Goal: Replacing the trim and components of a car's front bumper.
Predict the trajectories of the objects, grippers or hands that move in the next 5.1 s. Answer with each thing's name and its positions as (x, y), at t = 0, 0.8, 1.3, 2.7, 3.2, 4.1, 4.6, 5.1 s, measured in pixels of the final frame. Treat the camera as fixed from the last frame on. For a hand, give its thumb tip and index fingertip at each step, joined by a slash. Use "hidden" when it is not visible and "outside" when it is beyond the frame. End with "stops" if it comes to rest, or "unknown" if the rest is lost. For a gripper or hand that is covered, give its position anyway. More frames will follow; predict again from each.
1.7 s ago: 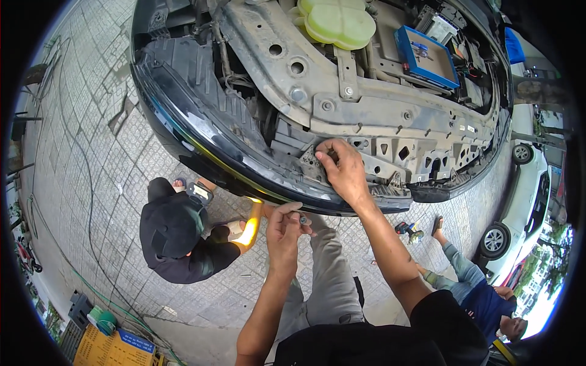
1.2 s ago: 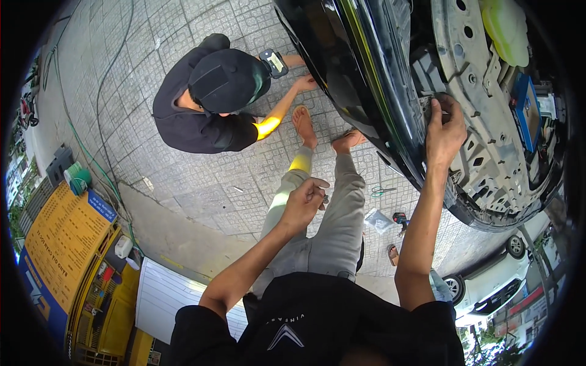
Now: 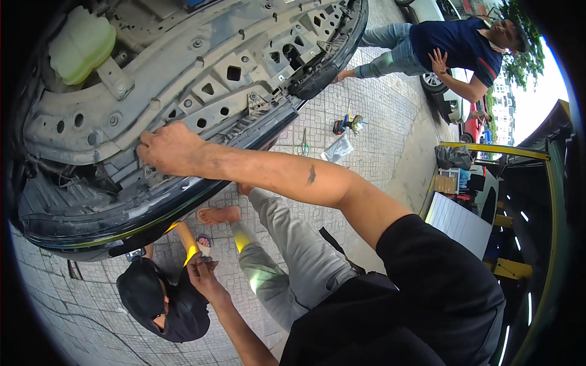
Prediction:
long blue-handled screwdriver: (347, 121) (347, 121) (347, 121) (356, 86) (352, 113) (426, 210) (419, 169) (378, 100)
small metal screw with washer: (205, 260) (247, 273) (277, 255) hidden hidden (362, 210) (344, 146) (293, 111)
left hand: (198, 260)/(200, 254) (241, 276)/(240, 271) (274, 258)/(272, 255) (336, 142)/(336, 143) (347, 139)/(347, 142) (360, 212)/(354, 204) (341, 139)/(339, 137) (284, 106)/(289, 106)
right hand: (155, 161)/(154, 154) (142, 163)/(138, 157) (239, 183)/(242, 175) (347, 89)/(348, 94) (352, 116)/(353, 120) (416, 212)/(408, 203) (410, 174)/(398, 172) (375, 121)/(370, 117)

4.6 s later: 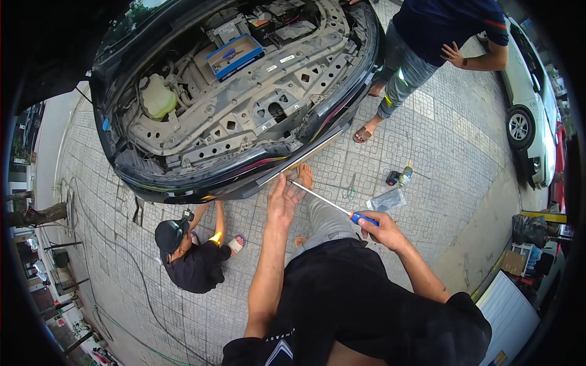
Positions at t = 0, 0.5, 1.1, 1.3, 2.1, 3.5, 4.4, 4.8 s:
long blue-handled screwdriver: (346, 213) (312, 116) (280, 98) (275, 103) (280, 120) (276, 117) (276, 125) (271, 125)
small metal screw with washer: (289, 180) (298, 152) (304, 147) (305, 149) hidden hidden hidden hidden
left hand: (281, 174)/(290, 173) (291, 147)/(298, 148) (296, 149)/(300, 146) (299, 153)/(301, 150) (304, 139)/(307, 131) (292, 129)/(299, 126) (266, 142)/(282, 145) (207, 211)/(213, 211)
right hand: (358, 222)/(353, 218) (336, 163)/(341, 160) (321, 141)/(326, 135) (314, 138)/(317, 130) (302, 130)/(307, 124) (285, 124)/(302, 119) (287, 125)/(297, 123) (290, 129)/(294, 128)

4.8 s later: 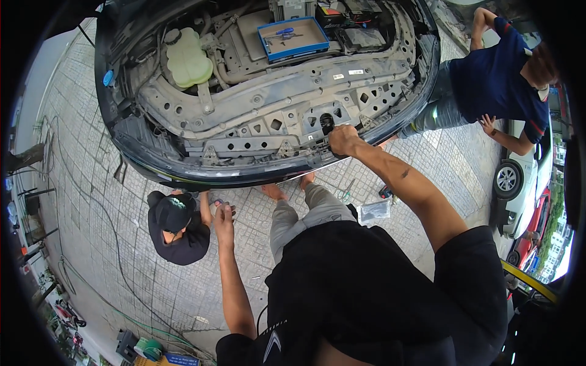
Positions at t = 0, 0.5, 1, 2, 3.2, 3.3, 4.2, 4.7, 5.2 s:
long blue-handled screwdriver: (337, 148) (339, 155) (342, 164) (318, 151) (307, 144) (307, 143) (308, 139) (305, 139) (294, 137)
left hand: (229, 206)/(231, 203) (255, 232)/(253, 233) (280, 153)/(275, 145) (291, 145)/(289, 140) (293, 144)/(295, 141) (293, 144)/(295, 141) (290, 144)/(291, 139) (289, 144)/(290, 140) (295, 145)/(292, 136)
right hand: (335, 143)/(336, 142) (343, 147)/(345, 141) (351, 166)/(355, 164) (326, 158)/(332, 155) (316, 149)/(318, 145) (317, 148)/(318, 144) (324, 145)/(321, 141) (319, 149)/(318, 145) (303, 142)/(306, 136)

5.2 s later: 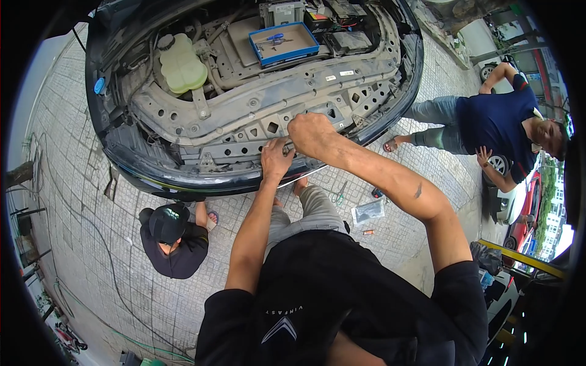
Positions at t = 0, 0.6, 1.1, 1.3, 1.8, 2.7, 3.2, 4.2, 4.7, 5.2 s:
long blue-handled screwdriver: (289, 137) (301, 135) (301, 133) (301, 130) (297, 134) (236, 154) (221, 156) (177, 149) (189, 151) (198, 152)
left hand: (288, 148)/(285, 139) (304, 137)/(302, 131) (249, 167)/(243, 162) (220, 169)/(210, 165) (216, 162)/(209, 157) (213, 157)/(212, 155) (215, 156)/(212, 155) (217, 156)/(210, 153) (215, 157)/(211, 154) (219, 155)/(215, 153)
right hand: (299, 142)/(301, 136) (315, 133)/(318, 120) (315, 134)/(322, 122) (309, 134)/(317, 121) (303, 141)/(308, 127) (247, 162)/(252, 151) (228, 163)/(233, 156) (188, 151)/(190, 144) (195, 155)/(207, 136) (202, 155)/(203, 135)

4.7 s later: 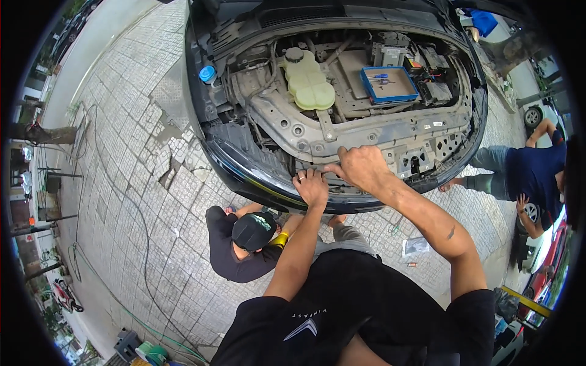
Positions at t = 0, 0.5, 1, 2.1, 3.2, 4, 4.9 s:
long blue-handled screwdriver: (328, 170) (333, 176) (326, 171) (320, 174) (335, 176) (389, 259) (378, 237)
left hand: (321, 176)/(317, 173) (325, 175)/(321, 172) (324, 175)/(318, 172) (323, 173)/(318, 171) (330, 172)/(321, 170) (310, 192)/(300, 181) (276, 188)/(247, 196)
right hand: (335, 175)/(347, 161) (342, 177)/(345, 159) (339, 176)/(342, 167) (339, 178)/(337, 170) (350, 173)/(359, 163) (385, 266)/(384, 270) (334, 200)/(332, 190)

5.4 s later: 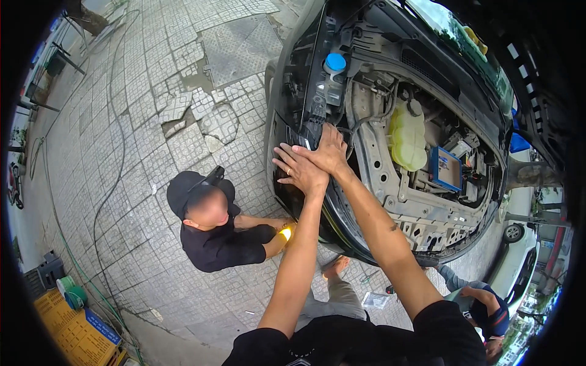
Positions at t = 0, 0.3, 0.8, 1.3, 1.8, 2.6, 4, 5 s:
small dark bolt: hidden hidden hidden hidden (432, 160) (381, 124) (327, 104) hidden
left hand: (321, 154)/(281, 145) (320, 150)/(285, 139) (319, 159)/(282, 145) (292, 149)/(266, 141) (291, 153)/(258, 146) (312, 118)/(276, 99) (358, 197)/(353, 180) (359, 195)/(350, 183)
right hand: (295, 151)/(328, 123) (299, 144)/(333, 120) (295, 152)/(327, 126) (311, 151)/(330, 132) (428, 161)/(429, 156) (381, 127)/(384, 121) (332, 106)/(328, 99) (321, 99)/(335, 106)

